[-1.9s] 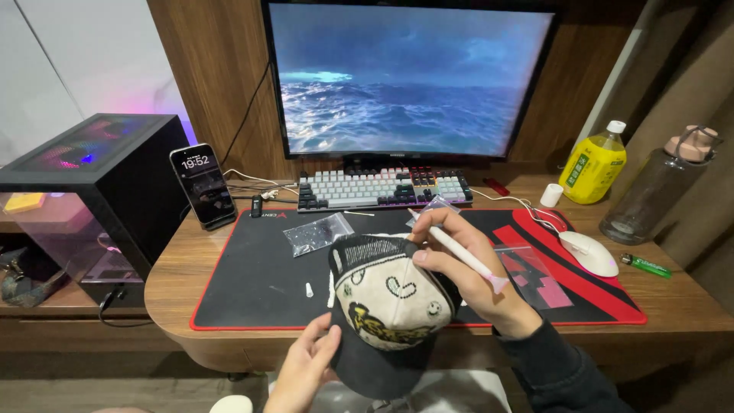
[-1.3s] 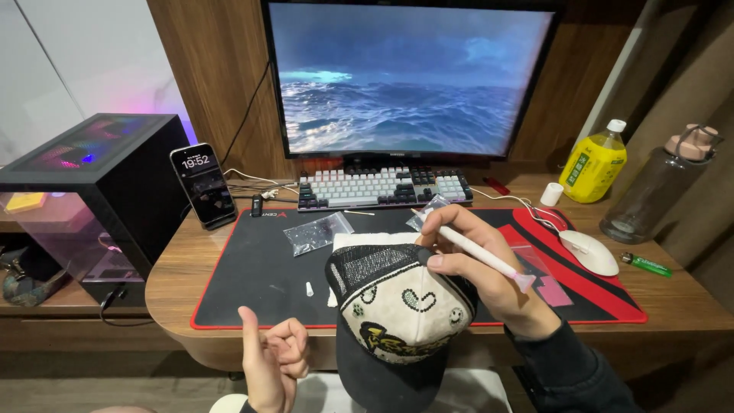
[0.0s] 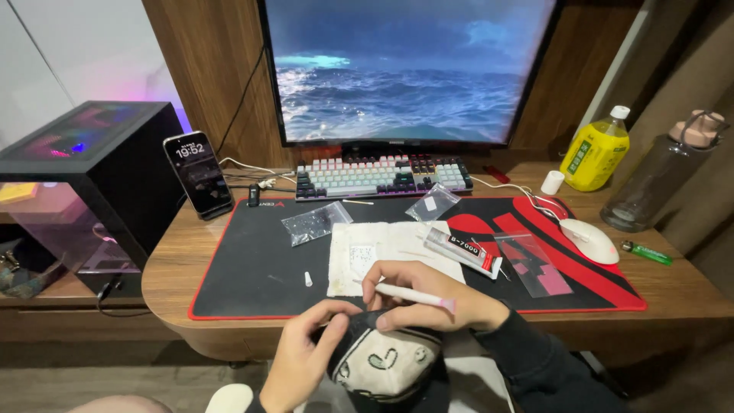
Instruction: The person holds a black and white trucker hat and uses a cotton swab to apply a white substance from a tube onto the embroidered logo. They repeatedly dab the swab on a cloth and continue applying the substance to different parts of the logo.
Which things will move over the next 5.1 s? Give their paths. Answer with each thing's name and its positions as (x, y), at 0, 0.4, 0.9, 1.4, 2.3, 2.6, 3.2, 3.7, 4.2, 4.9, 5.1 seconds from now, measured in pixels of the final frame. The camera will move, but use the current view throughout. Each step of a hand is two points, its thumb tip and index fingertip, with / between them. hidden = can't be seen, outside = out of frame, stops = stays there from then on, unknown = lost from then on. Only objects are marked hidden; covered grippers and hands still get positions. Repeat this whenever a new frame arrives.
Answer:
black and white trucker hat: (390, 360) (378, 359) (363, 357) (365, 360) (396, 330) (412, 305) (393, 312) (390, 314) stops
white and pink rhinestone picker pen: (408, 294) (406, 274) (418, 276) (412, 274) hidden hidden hidden hidden hidden hidden hidden
B-7000 glue tube: (462, 251) (462, 251) (462, 251) (447, 245) (570, 218) (610, 243) (593, 292) (588, 300) (580, 295) stops
left hand: (346, 317)/(358, 315) (367, 314)/(331, 340) (334, 305)/(339, 331) (341, 307)/(348, 332) (396, 263)/(383, 295) (421, 224)/(376, 257) (411, 235)/(375, 277) (415, 238)/(383, 280) (416, 239)/(395, 281) (416, 239)/(383, 282) (416, 239)/(387, 282)
right hand: (377, 324)/(369, 306) (376, 280)/(379, 265) (424, 266)/(404, 254) (449, 254)/(441, 224) (505, 206)/(527, 159) (550, 260)/(493, 203) (464, 296)/(459, 263) (455, 288)/(464, 278) (455, 286)/(462, 276) stops

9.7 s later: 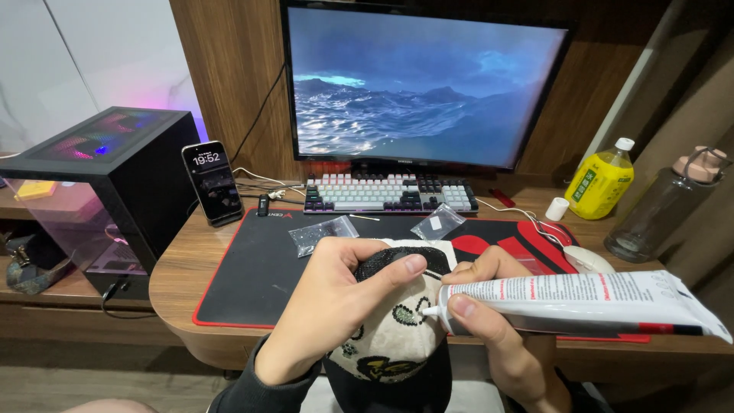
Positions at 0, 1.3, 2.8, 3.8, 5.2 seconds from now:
black and white trucker hat: (390, 330) (391, 330) (392, 332) (393, 332) (261, 263)
B-7000 glue tube: (569, 304) (571, 297) (580, 298) (585, 296) (477, 239)
left hand: (424, 257)/(397, 297) (424, 259)/(402, 297) (425, 260)/(413, 293) (424, 262)/(402, 296) (206, 181)/(214, 210)
right hand: (458, 297)/(462, 297) (460, 293)/(468, 298) (459, 297)/(479, 302) (460, 293)/(477, 303) (457, 234)/(459, 210)

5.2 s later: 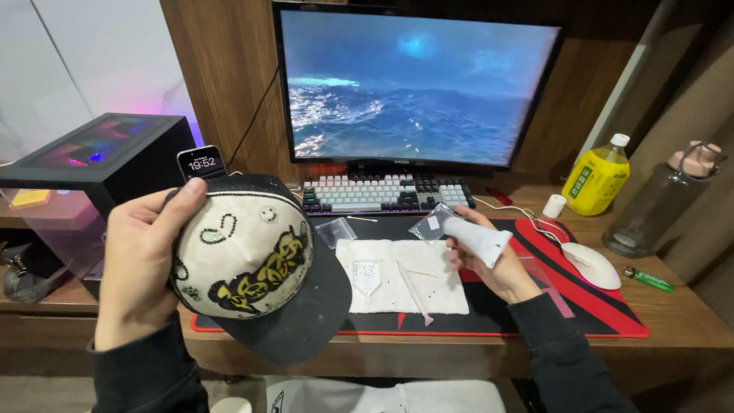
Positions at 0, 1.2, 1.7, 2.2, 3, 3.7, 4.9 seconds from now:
black and white trucker hat: (259, 266) (266, 269) (290, 274) (364, 313) (390, 336) (384, 331) (382, 332)
B-7000 glue tube: (474, 237) (457, 253) (451, 258) stops
cotton swab: (421, 273) (421, 273) (426, 273) (448, 234) (433, 316) (492, 304) (445, 303)
left hand: (202, 186)/(211, 214) (216, 186)/(220, 225) (251, 192)/(260, 220) (368, 234)/(361, 265) (409, 262)/(384, 301) (399, 253)/(359, 295) (400, 252)/(350, 295)
right hand: (456, 233)/(457, 209) (444, 262)/(458, 243) (437, 269)/(442, 277) (464, 232)/(450, 229) (450, 320)/(451, 312) (466, 312)/(451, 300) (441, 305)/(437, 302)

